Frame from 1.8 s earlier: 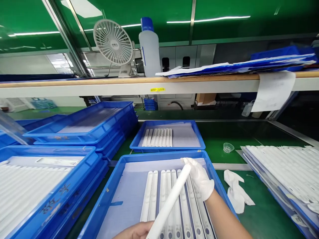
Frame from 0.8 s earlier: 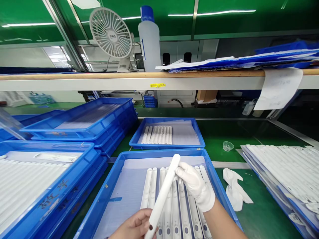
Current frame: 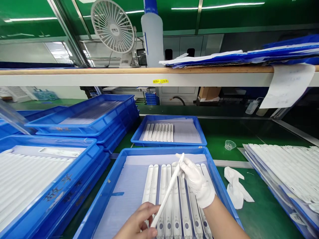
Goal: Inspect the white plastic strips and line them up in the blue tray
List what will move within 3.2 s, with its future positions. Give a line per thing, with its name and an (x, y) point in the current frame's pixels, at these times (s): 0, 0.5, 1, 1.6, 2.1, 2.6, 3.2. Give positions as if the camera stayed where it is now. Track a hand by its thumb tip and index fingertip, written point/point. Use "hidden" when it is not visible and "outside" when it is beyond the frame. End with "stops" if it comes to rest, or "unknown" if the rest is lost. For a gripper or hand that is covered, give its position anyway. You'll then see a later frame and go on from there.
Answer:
long white plastic strip: (167, 193) (169, 192) (159, 182) (163, 186) (164, 190) (150, 194) (137, 198)
left hand: (155, 230)/(163, 207) outside/(167, 206) (156, 217)/(159, 191) (143, 220)/(154, 201) (145, 222)/(156, 205) unknown
right hand: (182, 161)/(177, 156) (171, 169)/(169, 174) (152, 195)/(153, 191) (182, 160)/(179, 166) (186, 159)/(182, 164) (185, 161)/(178, 162) (182, 162)/(177, 162)

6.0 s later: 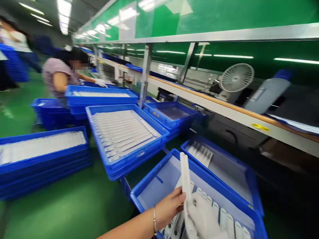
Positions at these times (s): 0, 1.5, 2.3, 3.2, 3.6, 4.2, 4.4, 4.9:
long white plastic strip: (183, 183) (191, 201) (192, 203) (193, 198) (191, 196) (170, 184) (168, 184) (165, 187)
long white plastic strip: (188, 186) (200, 206) (203, 208) (203, 200) (197, 201) (173, 185) (169, 192) (170, 189)
left hand: (187, 195)/(190, 190) (199, 211)/(201, 199) (198, 195)/(193, 193) (199, 201)/(195, 193) (200, 205)/(195, 192) (171, 190)/(172, 184) (170, 185)/(170, 182) (166, 191)/(169, 184)
right hand: (186, 189)/(185, 188) (200, 200)/(199, 202) (209, 198)/(202, 196) (208, 199)/(201, 197) (201, 200)/(196, 196) (202, 199)/(197, 194) (204, 198)/(199, 193) (206, 199)/(200, 193)

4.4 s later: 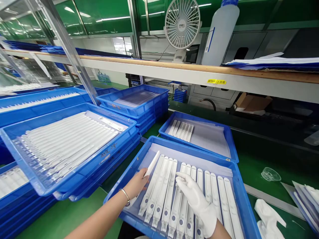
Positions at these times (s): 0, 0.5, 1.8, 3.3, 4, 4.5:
left hand: (149, 177)/(151, 172) (147, 184)/(151, 174) (162, 202)/(171, 188) outside/(234, 238) (144, 152)/(143, 145) (147, 156)/(146, 152)

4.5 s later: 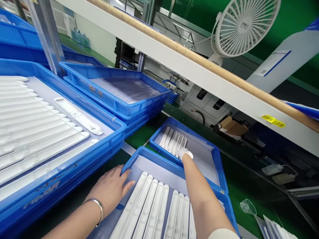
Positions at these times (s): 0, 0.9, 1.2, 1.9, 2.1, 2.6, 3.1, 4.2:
long white plastic strip: (179, 145) (154, 182) (129, 195) (118, 212) (119, 212) (119, 217) stops
long white plastic strip: (183, 146) (156, 198) (170, 178) (179, 183) stops
left hand: (131, 180)/(129, 171) (156, 198)/(156, 200) (129, 204)/(126, 213) (111, 221)/(119, 202) (106, 226)/(121, 199) (127, 235)/(138, 213) outside/(151, 229) outside
right hand: (177, 149)/(179, 150) (155, 208)/(159, 216) (186, 204)/(187, 202) (202, 216)/(196, 207) (209, 238)/(201, 223) outside/(202, 226) (215, 237)/(206, 224) (252, 232)/(243, 224)

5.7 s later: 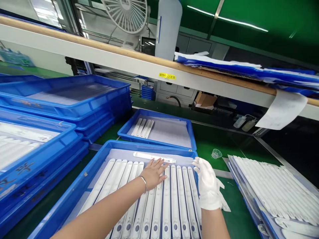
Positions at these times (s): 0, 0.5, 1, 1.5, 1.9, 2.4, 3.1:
left hand: (168, 175)/(169, 164) (123, 168)/(125, 157) (103, 161)/(106, 155) (103, 161)/(106, 155) (102, 162)/(106, 155) (99, 160)/(104, 155) (93, 160)/(103, 156)

